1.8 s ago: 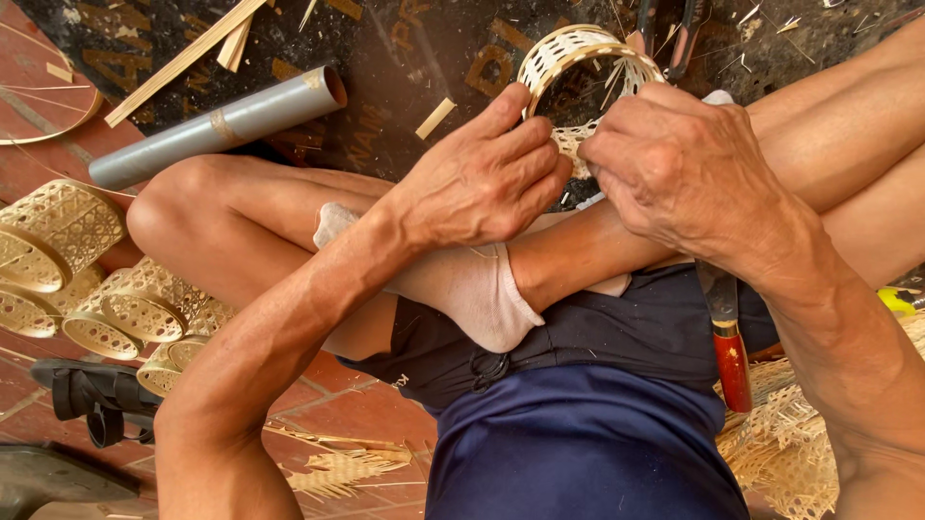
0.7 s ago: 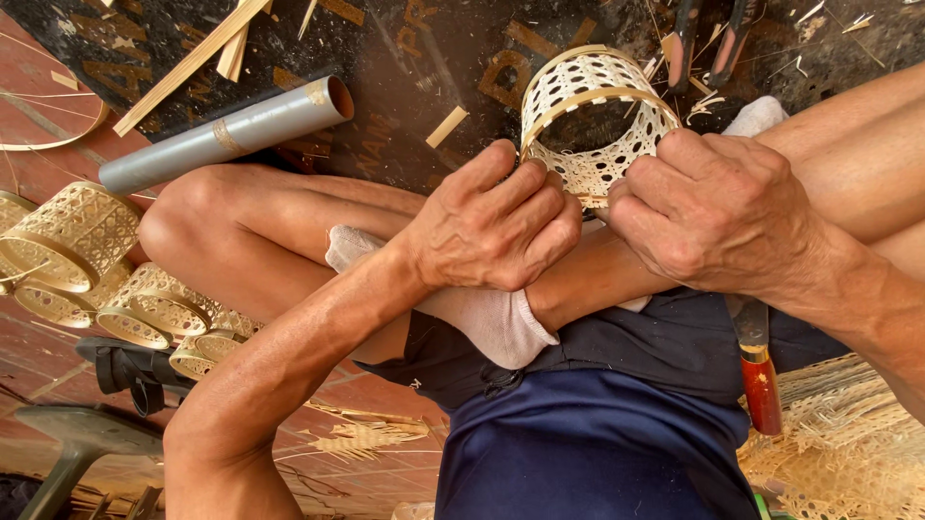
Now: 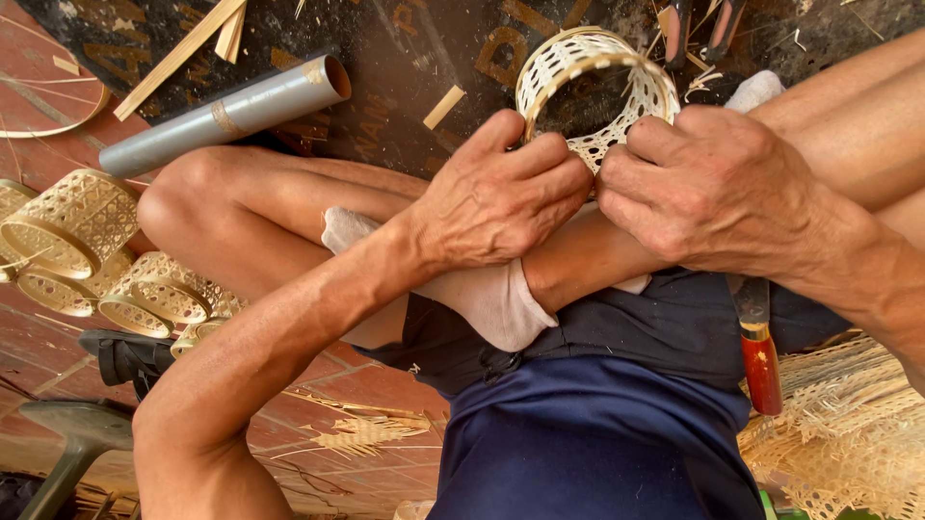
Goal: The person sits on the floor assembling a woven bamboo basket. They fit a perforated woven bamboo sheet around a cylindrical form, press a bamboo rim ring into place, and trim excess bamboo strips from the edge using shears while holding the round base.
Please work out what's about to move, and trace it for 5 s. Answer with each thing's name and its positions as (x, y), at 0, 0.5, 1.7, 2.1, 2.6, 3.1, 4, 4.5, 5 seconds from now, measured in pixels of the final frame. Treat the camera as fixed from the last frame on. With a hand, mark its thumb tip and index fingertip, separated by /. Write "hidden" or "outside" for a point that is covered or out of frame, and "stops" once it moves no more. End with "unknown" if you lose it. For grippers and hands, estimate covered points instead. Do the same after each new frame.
perforated woven bamboo cylinder: (594, 95) (628, 387) (530, 390) (527, 413) (565, 11) (558, 20) outside (560, 11) (578, 5)
left hand: (569, 210)/(585, 186) (587, 407)/(613, 372) (505, 394)/(510, 382) (505, 446)/(511, 444) (511, 53)/outside (506, 3)/(494, 17) (511, 17)/outside (528, 59)/outside (507, 21)/outside
right hand: (634, 202)/(644, 195) (661, 389)/(670, 362) (610, 379)/(579, 352) (621, 419)/(581, 386) outside outside outside (584, 48)/outside outside

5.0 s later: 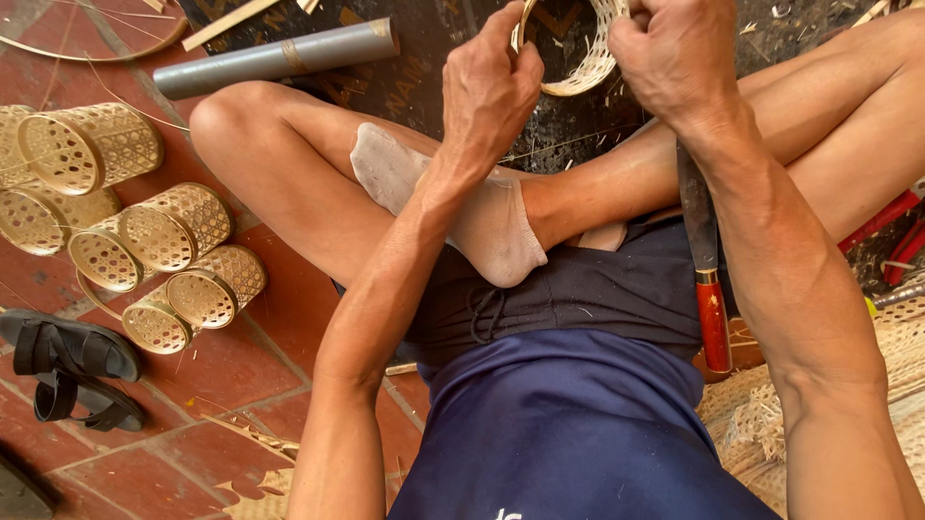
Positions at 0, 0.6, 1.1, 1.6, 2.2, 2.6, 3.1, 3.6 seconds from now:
perforated woven bamboo cylinder: (571, 40) outside outside stops
left hand: (524, 39)/outside outside (465, 71)/(461, 65) (417, 118)/(414, 109) (282, 285)/(275, 275) outside (483, 444)/(462, 492) (461, 455)/(440, 493)
right hand: (636, 25)/(636, 39) outside outside (776, 326)/(774, 317) outside (388, 83)/(371, 80) (436, 234)/(419, 231) (441, 239)/(413, 232)

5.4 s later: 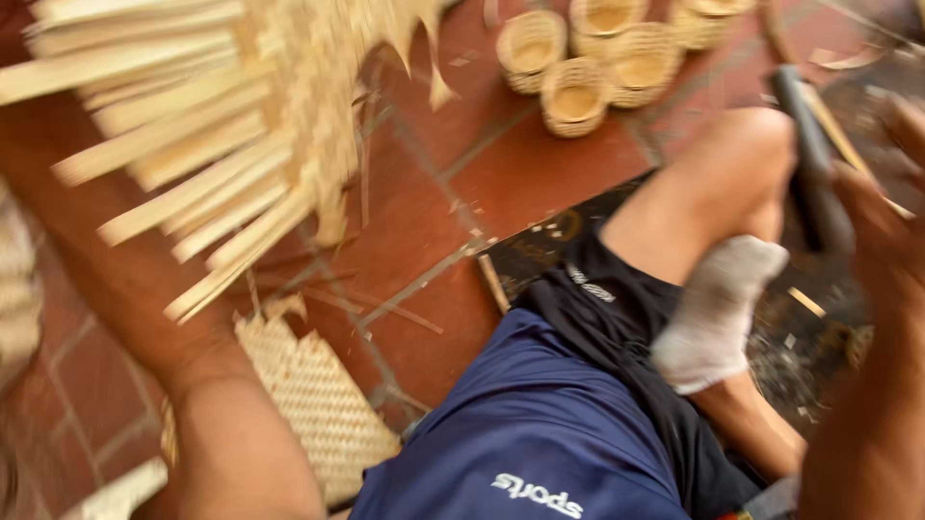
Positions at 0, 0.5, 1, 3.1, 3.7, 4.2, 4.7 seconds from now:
woven bamboo sheet with cutouts: hidden (811, 190) (830, 243) (711, 376) (728, 378) (741, 352) (766, 358)
round woven bamboo base: hidden hidden hidden hidden (719, 324) (709, 301) (719, 323)
right hand: (754, 170)/(846, 87) outside (795, 295)/(834, 262) (901, 494)/(915, 484) (773, 344)/(784, 345) (783, 415)/(768, 404) (724, 357)/(835, 351)

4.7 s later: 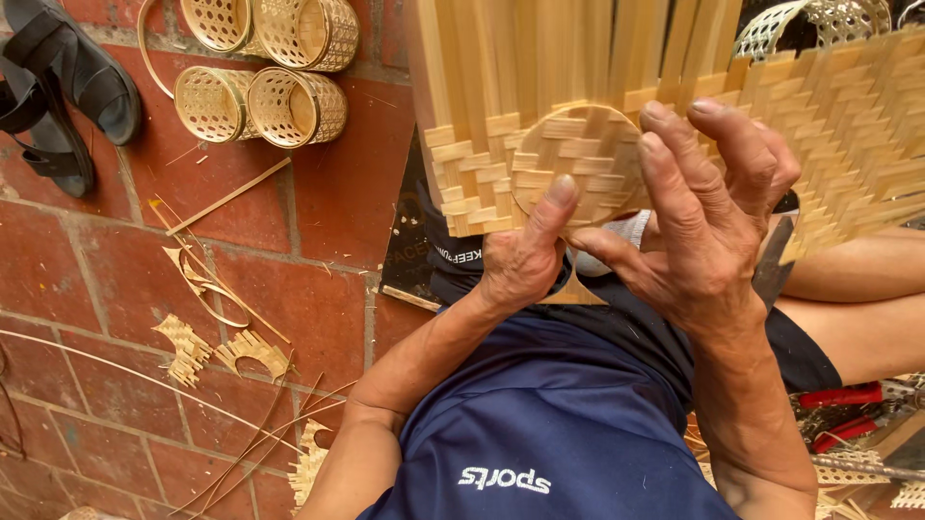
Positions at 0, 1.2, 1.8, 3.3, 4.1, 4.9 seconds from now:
woven bamboo sheet with cutouts: (679, 123) outside outside (478, 141) (431, 160) (414, 152)
round woven bamboo base: (578, 166) hidden (387, 21) (404, 201) (370, 224) (391, 228)
large black shears: outside outside hidden (547, 212) (525, 228) (540, 234)
left hand: (565, 202)/(565, 169) (299, 124)/(283, 69) (391, 59)/(385, 23) (401, 213)/(389, 185) (372, 238)/(352, 213) (394, 245)/(390, 215)
right hand: (576, 229)/(652, 146) outside (547, 199)/(559, 136) (482, 270)/(470, 235) (473, 275)/(455, 246) (463, 295)/(454, 230)

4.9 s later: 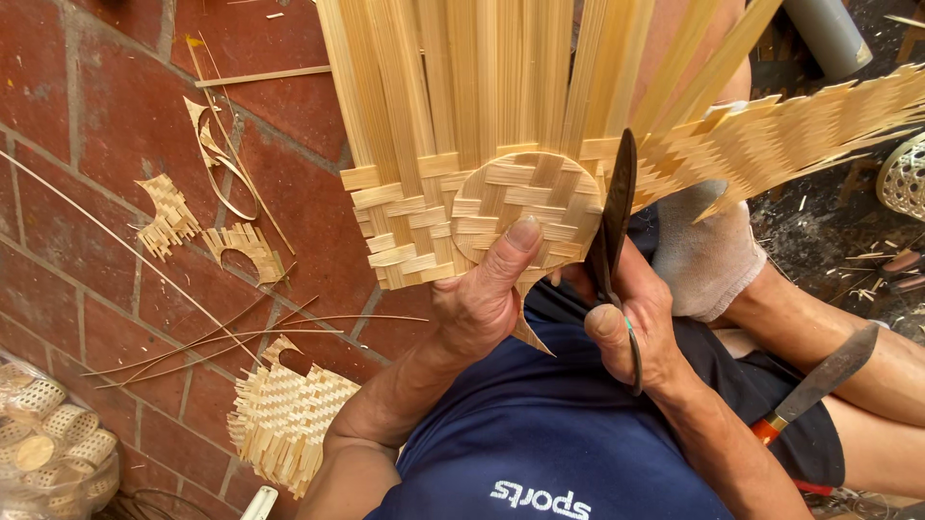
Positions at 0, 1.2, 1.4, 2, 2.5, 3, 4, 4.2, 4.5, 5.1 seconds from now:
woven bamboo sheet with cutouts: (593, 144) (574, 127) (572, 118) (565, 111) (608, 105) (630, 127) (672, 118) (668, 111) (656, 91) (621, 88)
round woven bamboo base: (526, 212) (534, 227) (531, 230) (526, 235) (519, 239) (515, 265) (469, 275) (455, 276) (453, 281) (645, 248)
large black shears: (608, 253) (647, 244) (647, 240) (651, 229) (635, 214) (622, 229) (522, 214) (505, 220) (493, 215) (846, 216)
left hand: (524, 232)/(527, 197) (532, 249)/(532, 198) (531, 248)/(529, 201) (523, 254)/(524, 199) (510, 257)/(513, 188) (493, 279)/(505, 201) (462, 285)/(498, 222) (457, 294)/(486, 223) (451, 290)/(479, 246) (522, 155)/(616, 217)
right hand: (601, 320)/(569, 231) (657, 317)/(617, 254) (662, 309)/(610, 230) (647, 293)/(627, 229) (640, 273)/(636, 214) (627, 291)/(618, 218) (515, 255)/(517, 206) (504, 264)/(507, 220) (498, 257)/(513, 226) (713, 251)/(753, 196)

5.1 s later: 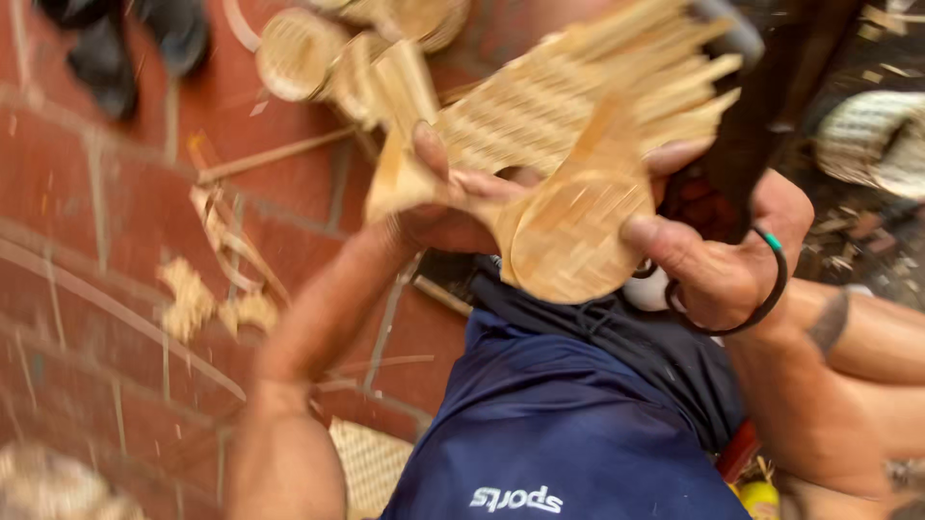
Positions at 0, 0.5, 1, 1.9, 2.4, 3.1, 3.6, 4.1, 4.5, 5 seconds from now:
woven bamboo sheet with cutouts: (535, 108) (577, 163) stops
round woven bamboo base: (581, 237) (722, 259) (743, 249) (823, 241) (815, 250) (787, 263) (781, 279) (795, 297) (788, 314) (760, 318)
large black shears: (737, 173) (895, 295) (890, 339) (836, 301) (821, 307) (812, 317) (799, 336) (806, 346) (819, 377) (795, 369)
left hand: (458, 179)/(564, 218) (742, 266)/(736, 223) (761, 246)/(761, 207) (838, 249)/(826, 209) (831, 258)/(820, 223) (805, 270)/(803, 228) (798, 288)/(802, 251) (808, 307)/(815, 275) (805, 330)/(817, 303) (777, 335)/(794, 312)
right hand: (638, 227)/(658, 173) (764, 292)/(819, 265) (811, 365)/(820, 296) (803, 383)/(789, 273) (787, 381)/(777, 282) (780, 384)/(724, 319) (781, 393)/(728, 331) (778, 399)/(729, 337) (810, 424)/(758, 342) (790, 422)/(737, 353)

